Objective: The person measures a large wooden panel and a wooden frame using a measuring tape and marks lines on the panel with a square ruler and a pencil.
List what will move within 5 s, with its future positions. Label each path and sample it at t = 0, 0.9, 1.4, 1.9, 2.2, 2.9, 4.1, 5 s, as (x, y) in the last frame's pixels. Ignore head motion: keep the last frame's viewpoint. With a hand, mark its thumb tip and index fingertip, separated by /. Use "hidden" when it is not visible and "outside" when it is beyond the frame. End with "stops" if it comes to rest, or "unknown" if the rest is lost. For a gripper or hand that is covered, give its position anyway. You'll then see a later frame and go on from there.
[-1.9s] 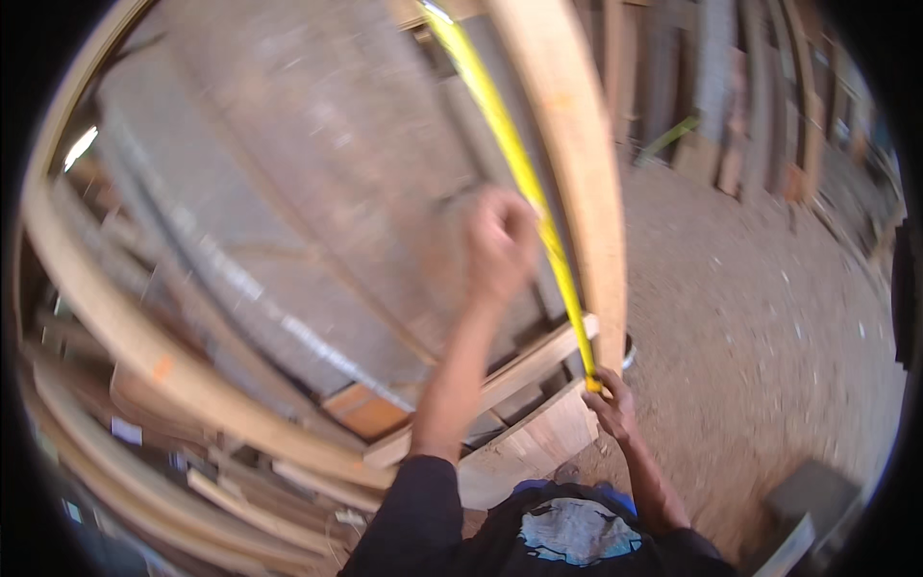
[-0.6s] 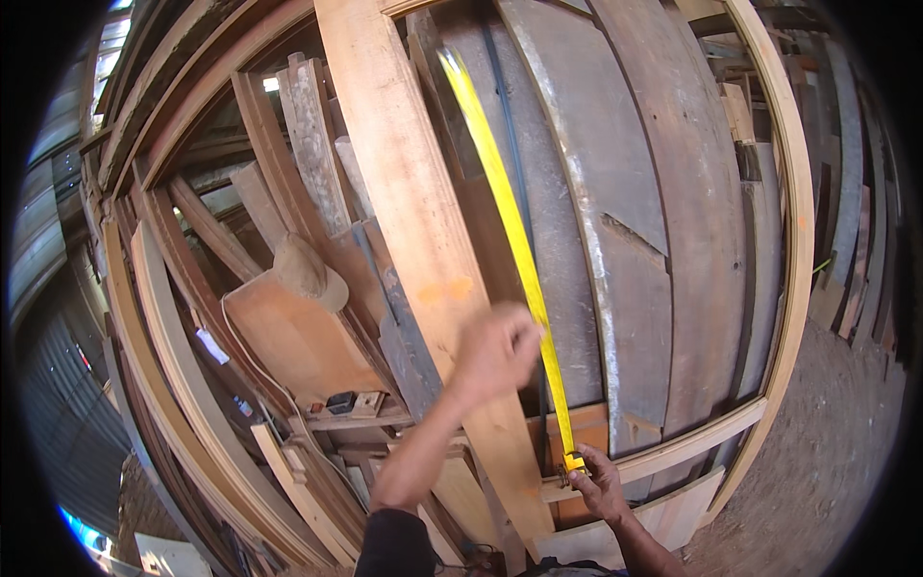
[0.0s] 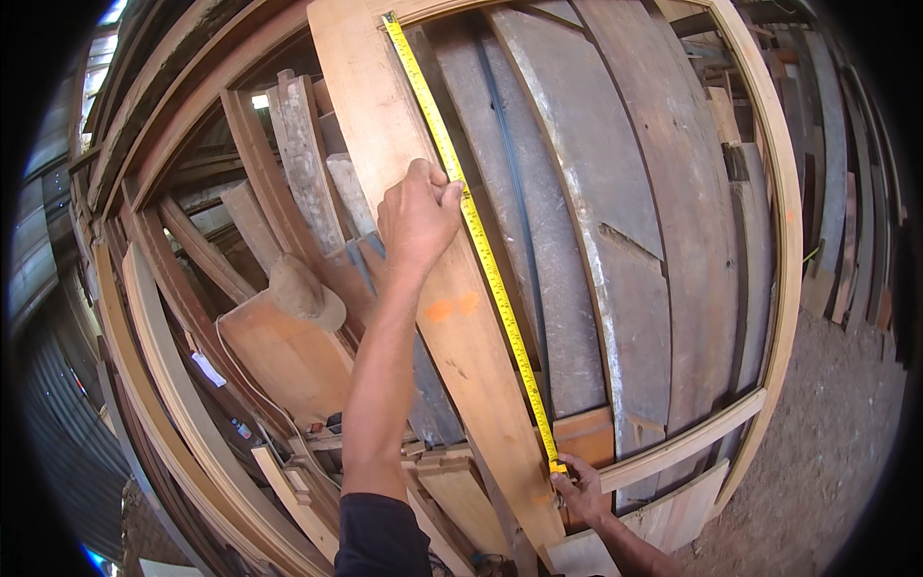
yellow tape measure: (558, 469) (540, 469) (534, 470) (554, 481) (560, 517) (560, 519) (558, 522) (545, 521)
left hand: (454, 186)/(441, 191) (476, 219)/(479, 211) (462, 204)/(469, 210) (463, 174)/(460, 173) (463, 170)/(458, 167) (463, 170)/(458, 170) (465, 175)/(461, 175) (477, 205)/(482, 207)
right hand: (553, 476)/(556, 458) (547, 472)/(554, 455) (545, 472)/(553, 455) (552, 482)/(567, 468) (548, 514)/(566, 503) (548, 510)/(567, 501) (548, 511)/(567, 504) (554, 516)/(567, 507)

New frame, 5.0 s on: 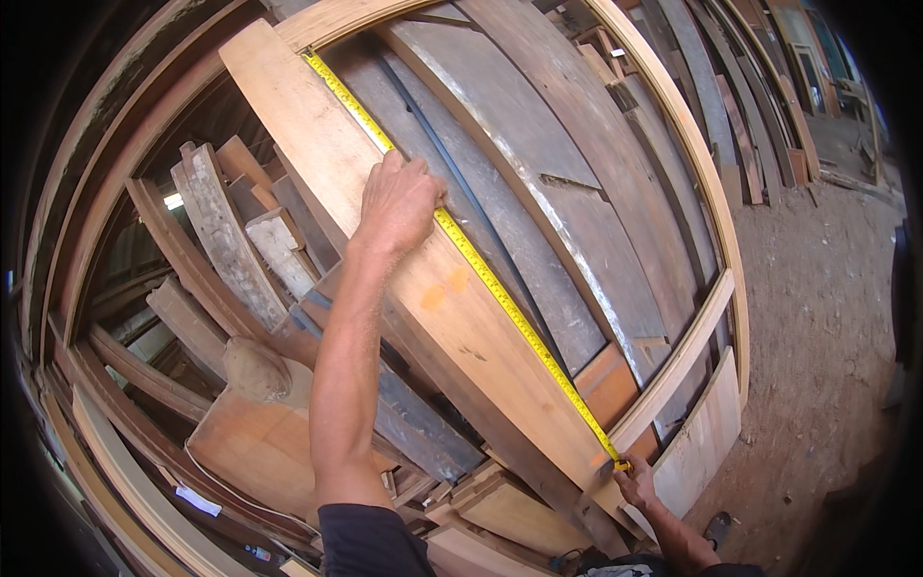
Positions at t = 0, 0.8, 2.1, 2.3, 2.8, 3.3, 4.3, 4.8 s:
yellow tape measure: (622, 466) (625, 455) (621, 450) (620, 449) (610, 447) (607, 446) (608, 444) (627, 465)
left hand: (424, 198)/(430, 199) (416, 163)/(388, 151) (403, 146)/(392, 153) (413, 132)/(407, 113) (413, 163)/(411, 156) stops
right hand: (613, 474)/(619, 460) (619, 463)/(620, 453) (614, 458)/(614, 446) (614, 456)/(614, 445) (608, 458)/(607, 444) (607, 457)/(608, 444) (608, 454)/(610, 440) (621, 475)/(627, 462)

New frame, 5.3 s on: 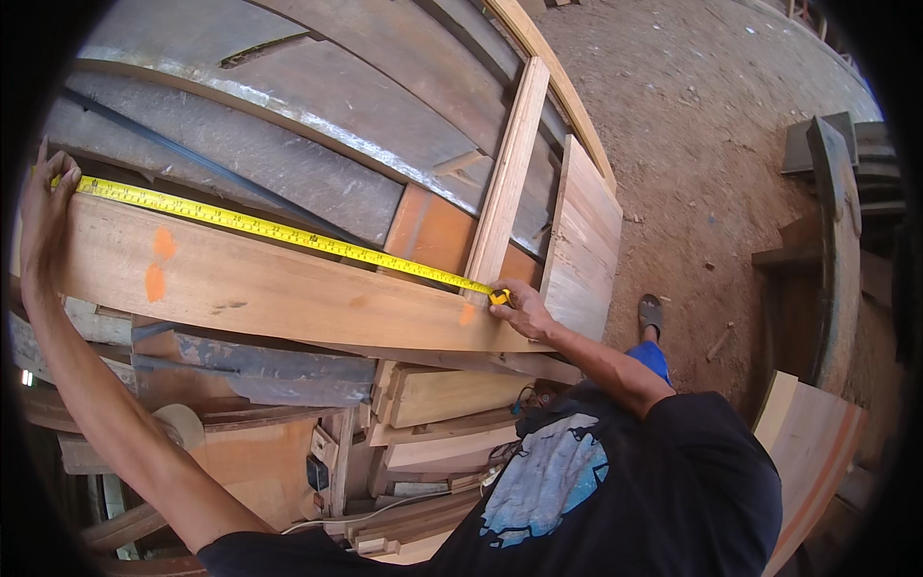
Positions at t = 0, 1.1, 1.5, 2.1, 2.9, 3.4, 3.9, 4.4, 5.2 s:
yellow tape measure: (499, 297) (497, 301) (497, 301) (504, 317) (713, 398) (703, 438) (692, 509) (698, 542) (712, 541)
left hand: (71, 169)/(67, 183) (66, 174)/(63, 184) (70, 174)/(68, 185) (77, 184)/(69, 154) (683, 343)/(682, 325) (721, 414)/(746, 404) (724, 441)/(752, 431) (732, 439)/(753, 419) (749, 503)/(750, 501)
right hand: (491, 309)/(491, 292) (489, 310)/(490, 291) (489, 311)/(490, 291) (496, 324)/(486, 303) (705, 402)/(705, 386) (705, 433)/(710, 427) (706, 516)/(703, 502) (704, 541)/(707, 534) (713, 545)/(728, 542)

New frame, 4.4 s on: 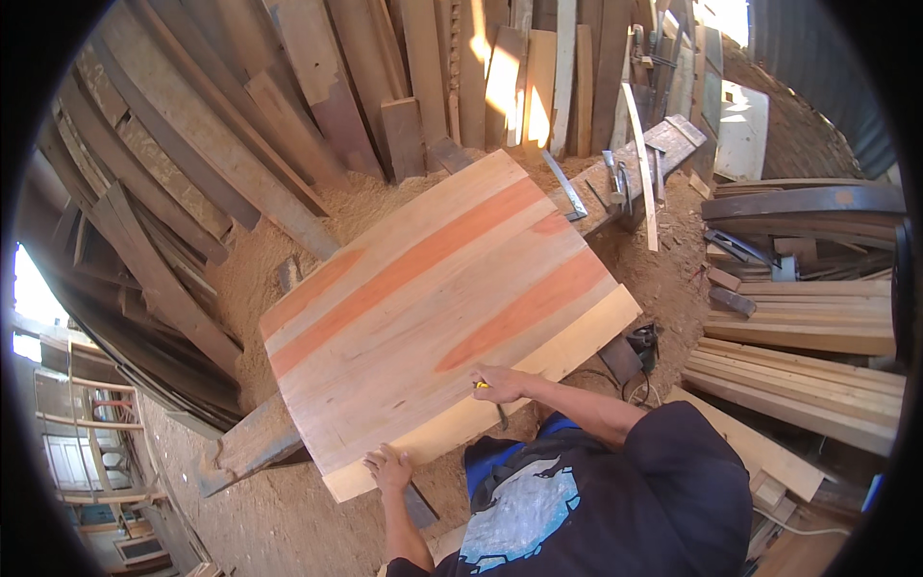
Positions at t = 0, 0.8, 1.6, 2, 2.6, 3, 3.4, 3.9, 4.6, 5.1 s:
yellow tape measure: (483, 385) (469, 370) (468, 309) (414, 329) (515, 273) (574, 222) (572, 225) (572, 221) (570, 211) (571, 219)
left hand: (407, 453)/(383, 444) (413, 384)/(412, 383) (422, 359)/(392, 356) (392, 354)/(365, 350) (381, 364)/(355, 359) stops
right hand: (472, 394)/(472, 375) (464, 381)/(451, 349) (460, 317)/(456, 308) (409, 333)/(405, 325) (515, 271)/(502, 260) (573, 223)/(563, 212) (573, 223)/(564, 213) (571, 222)/(562, 212) (578, 218)/(568, 209) (570, 220)/(560, 212)

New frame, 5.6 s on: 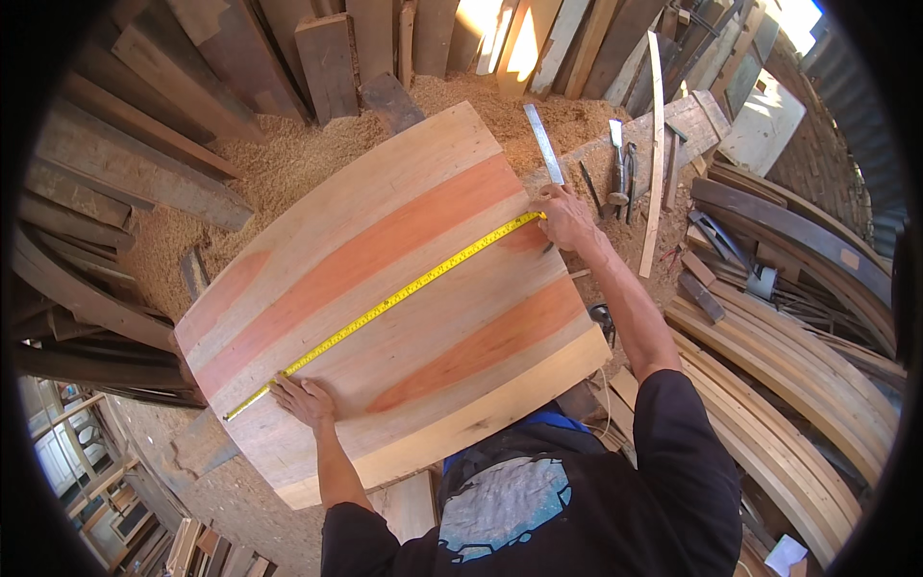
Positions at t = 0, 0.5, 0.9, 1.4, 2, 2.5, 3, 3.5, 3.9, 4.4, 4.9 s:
yellow tape measure: (544, 215) (539, 217) (537, 247) (534, 299) (547, 198) (547, 198) (591, 191) (604, 182) stops
metal square ruler: (548, 153) (548, 153) (548, 153) (548, 153) (548, 153) (548, 153) (548, 153) (542, 165) (604, 177) (566, 331) (553, 328)
dark pencil: (590, 188) (590, 188) (590, 188) (590, 188) (585, 172) (591, 163) (585, 161) (605, 182) (621, 200) (598, 359) (590, 359)
right hand: (546, 223)/(533, 209) (546, 226)/(531, 210) (543, 259)/(528, 242) (534, 308)/(532, 292) (577, 187)/(582, 177) (579, 185)/(587, 173) (586, 186)/(590, 177) (549, 208)/(559, 206) (612, 202)/(612, 204) (586, 356)/(588, 357) (575, 357)/(572, 366)

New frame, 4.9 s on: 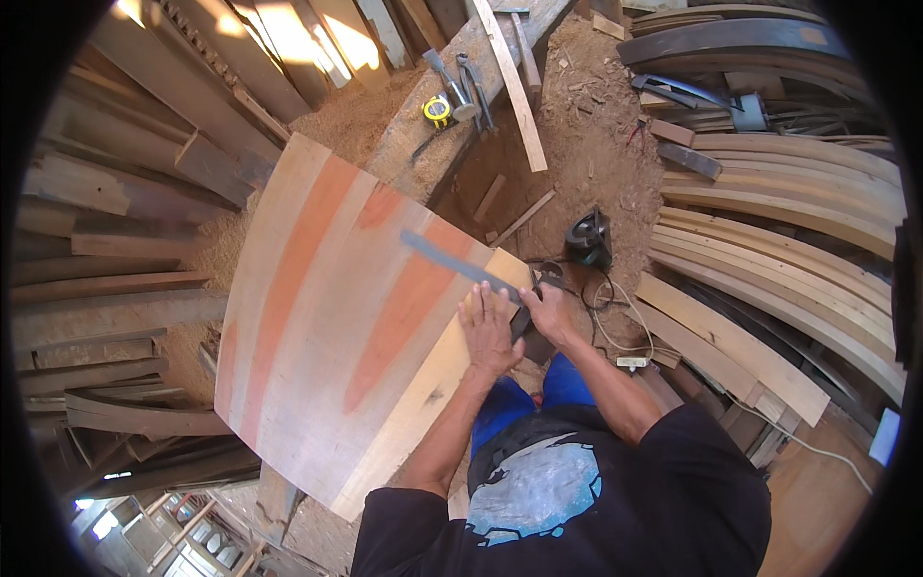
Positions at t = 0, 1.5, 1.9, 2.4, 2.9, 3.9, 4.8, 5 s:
metal square ruler: (473, 273) (484, 260) (482, 257) (479, 255) (481, 256) (478, 254) stops
dark pencil: (538, 286) (545, 283) (567, 253) (519, 229) (531, 227) (463, 222) (510, 253) (481, 242)
left hand: (523, 342)/(505, 290) (530, 327)/(518, 279) stops
right hand: (523, 291)/(534, 300) (534, 301)/(532, 296) (560, 263)/(564, 266) (517, 233)/(513, 225) (526, 230)/(524, 224) (459, 226)/(454, 220) (503, 256)/(494, 243) (474, 243)/(464, 231)

